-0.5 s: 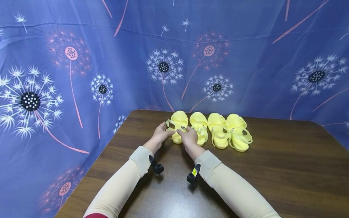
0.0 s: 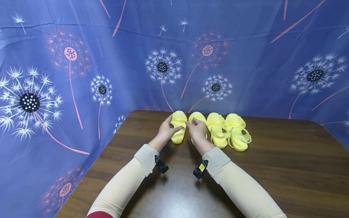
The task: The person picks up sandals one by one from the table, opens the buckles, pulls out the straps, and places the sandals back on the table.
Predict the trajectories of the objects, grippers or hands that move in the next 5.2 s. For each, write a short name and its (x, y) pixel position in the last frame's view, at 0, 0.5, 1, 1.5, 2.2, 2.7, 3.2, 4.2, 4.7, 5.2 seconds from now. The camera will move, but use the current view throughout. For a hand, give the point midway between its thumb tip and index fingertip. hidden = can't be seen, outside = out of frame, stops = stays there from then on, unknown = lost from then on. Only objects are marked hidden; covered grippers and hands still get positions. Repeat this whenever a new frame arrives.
yellow sandal: (197, 128) (197, 129) (198, 129) (198, 130) (198, 130) (198, 131) (198, 133) (199, 140) (199, 142) (199, 144)
left hand: (179, 121) (189, 124) (195, 128) (198, 131) (198, 133) (198, 136) (198, 138) (199, 145) (200, 148) (199, 151)
right hand: (193, 120) (204, 119) (208, 126) (209, 130) (209, 132) (208, 134) (208, 135) (209, 144) (209, 146) (209, 149)

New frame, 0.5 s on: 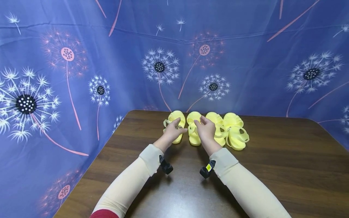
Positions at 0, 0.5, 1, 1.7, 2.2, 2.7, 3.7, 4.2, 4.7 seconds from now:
yellow sandal: (194, 128) (195, 129) (196, 129) (195, 129) (196, 131) (196, 132) (196, 139) (196, 141) (196, 143)
left hand: (187, 123) (192, 128) (195, 130) (196, 133) (196, 135) (196, 137) (197, 144) (197, 147) (197, 150)
right hand: (202, 118) (206, 126) (206, 129) (206, 131) (206, 133) (206, 135) (207, 143) (207, 145) (206, 148)

